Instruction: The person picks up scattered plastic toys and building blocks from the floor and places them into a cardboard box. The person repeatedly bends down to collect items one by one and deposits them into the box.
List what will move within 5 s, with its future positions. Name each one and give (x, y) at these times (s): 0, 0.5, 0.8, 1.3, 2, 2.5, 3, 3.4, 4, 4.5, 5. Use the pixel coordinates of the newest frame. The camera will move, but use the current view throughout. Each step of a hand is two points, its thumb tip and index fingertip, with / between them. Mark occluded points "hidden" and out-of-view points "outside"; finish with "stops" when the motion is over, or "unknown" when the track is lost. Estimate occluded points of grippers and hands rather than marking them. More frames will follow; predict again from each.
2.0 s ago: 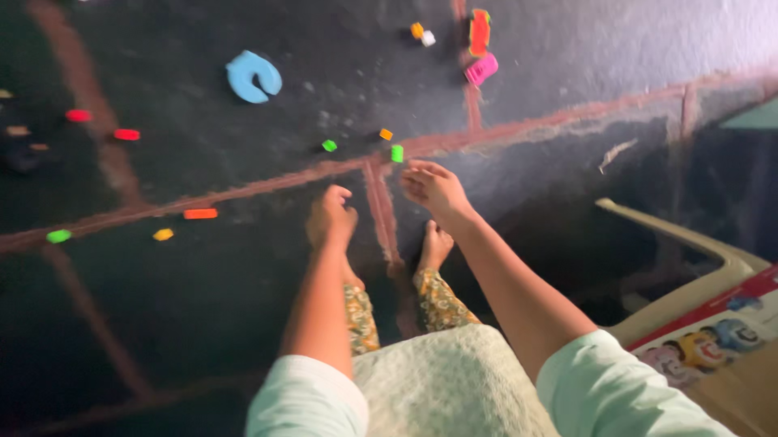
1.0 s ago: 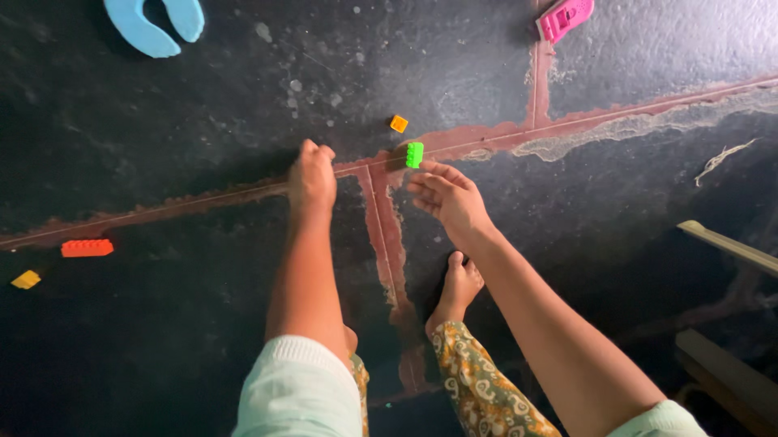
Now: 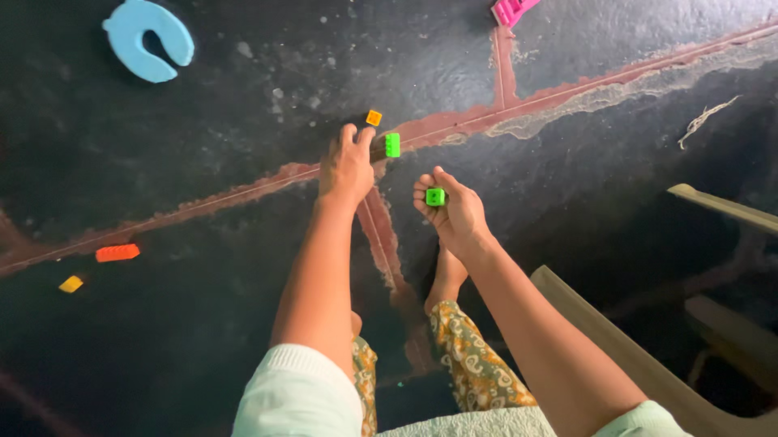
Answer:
small green square block: (435, 197) (436, 211) (441, 212) (474, 309) hidden hidden hidden hidden hidden hidden hidden
small orange square block: (373, 118) (326, 249) (293, 338) outside hidden hidden hidden hidden hidden hidden hidden
left hand: (360, 158)/(369, 132) (368, 141)/(368, 134) (347, 185)/(346, 187) (290, 419)/(266, 422) unknown
right hand: (439, 169)/(428, 179) (445, 182)/(429, 191) (451, 183)/(435, 192) (509, 372)/(475, 376) unknown

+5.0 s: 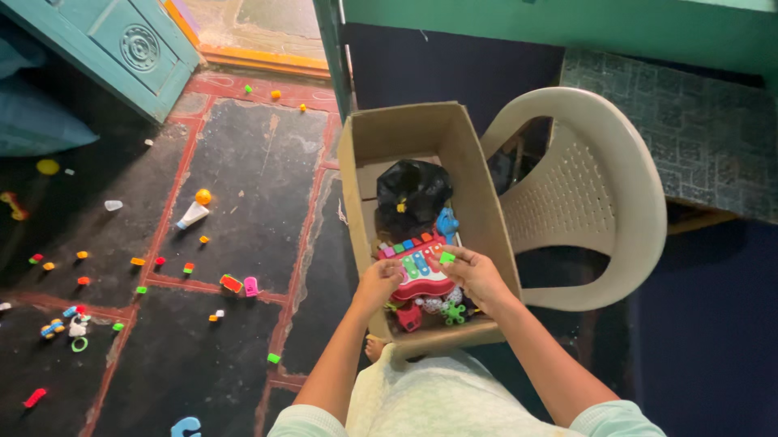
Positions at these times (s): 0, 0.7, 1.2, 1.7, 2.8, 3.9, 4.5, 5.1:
small green square block: (447, 259) (449, 262) (438, 226) (430, 214) hidden hidden hidden hidden
black plastic bag: (412, 197) (422, 214) (432, 209) (438, 216) (428, 217) (353, 211) stops
left hand: (399, 274)/(399, 263) (414, 248)/(411, 231) (408, 234)/(405, 220) (415, 228)/(401, 215) (427, 225)/(424, 198) (426, 282)/(411, 256) (352, 435)/(324, 423) outside
right hand: (447, 263)/(442, 248) (452, 265)/(446, 257) (440, 234)/(433, 222) (463, 219)/(468, 208) (476, 236)/(476, 237) (446, 276)/(434, 259) (370, 389)/(343, 374) outside

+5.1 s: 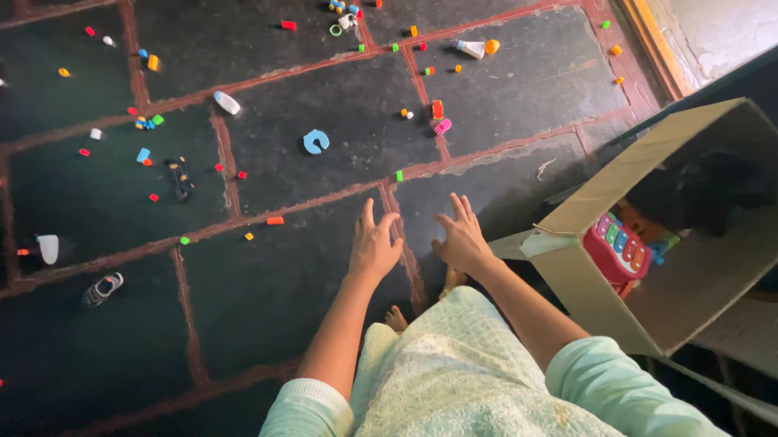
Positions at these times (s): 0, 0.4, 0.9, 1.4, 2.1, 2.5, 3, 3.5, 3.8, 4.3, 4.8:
green rectangular block: (399, 176) (399, 176) (399, 176) (399, 176) (399, 176) (397, 170) (396, 161) (434, 159) (434, 168) (434, 182) (433, 181)
pink plastic toy phone: (442, 126) (442, 126) (442, 126) (442, 126) (442, 126) (442, 126) (442, 126) (442, 126) (442, 126) (422, 141) (398, 158)
left hand: (400, 241)/(396, 214) (375, 215)/(374, 190) (380, 179)/(379, 159) (383, 140)/(385, 126) (400, 130)/(404, 123) (400, 147)/(406, 139) (398, 147)/(401, 142) (433, 132)/(436, 120) (423, 130)/(425, 118) (422, 135)/(431, 127) (406, 152)/(407, 151)
right hand: (435, 244)/(434, 214) (409, 218)/(409, 190) (425, 178)/(419, 156) (423, 143)/(421, 125) (423, 134)/(428, 121) (422, 154)/(428, 144) (420, 158)/(425, 148) (441, 136)/(435, 137) (446, 138)/(443, 144) stops

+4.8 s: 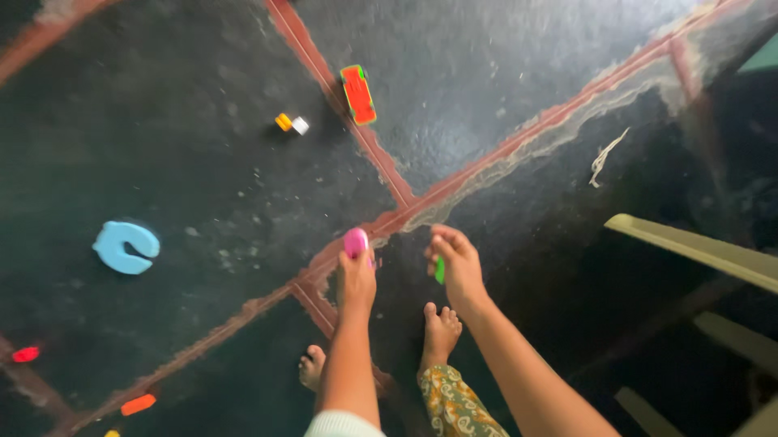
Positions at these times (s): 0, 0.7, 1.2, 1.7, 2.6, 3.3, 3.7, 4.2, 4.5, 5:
pink plastic toy phone: (355, 243) hidden hidden hidden hidden outside outside outside outside outside
right hand: (439, 241)/(436, 234) outside unknown

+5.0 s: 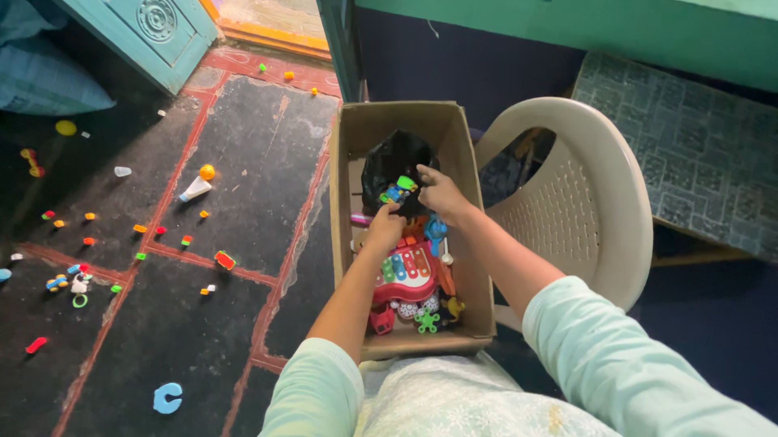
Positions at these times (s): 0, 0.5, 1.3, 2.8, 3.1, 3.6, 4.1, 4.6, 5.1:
light blue U-shaped foam toy: (168, 397) (168, 397) (168, 397) (168, 397) (168, 397) (157, 376) outside outside outside
left hand: (403, 219)/(397, 206) (353, 276)/(352, 263) outside (187, 373)/(177, 381) (168, 357)/(159, 369) (192, 364)/(197, 365) outside outside outside
right hand: (421, 193)/(418, 168) (373, 287)/(367, 282) outside (192, 349)/(190, 342) (167, 344)/(164, 324) (194, 349)/(193, 346) outside outside outside

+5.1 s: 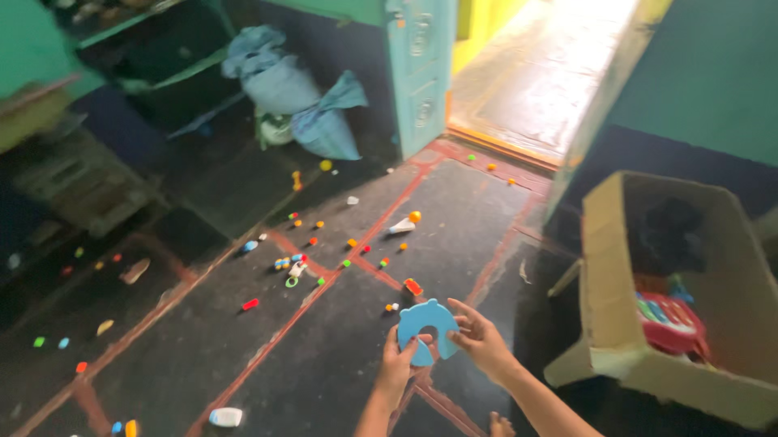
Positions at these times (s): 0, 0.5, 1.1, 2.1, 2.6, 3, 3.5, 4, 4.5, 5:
light blue U-shaped foam toy: (427, 328) (556, 314) (662, 324) (690, 287) (726, 356) (657, 321) (657, 321) hidden hidden hidden
left hand: (414, 336)/(414, 325) (590, 323)/(582, 306) (701, 324)/(688, 306) (706, 295)/(707, 280) (725, 313)/(717, 304) (725, 323)/(705, 309) (605, 326)/(591, 316) (470, 379)/(458, 373) (408, 374)/(400, 371) (375, 337)/(370, 336)
right hand: (448, 331)/(447, 301) (631, 334)/(629, 333) (770, 333)/(757, 328) (774, 262)/(771, 264) outside (763, 326)/(755, 328) (643, 311)/(636, 311) (516, 332)/(509, 329) (448, 332)/(443, 331) (403, 310)/(401, 308)

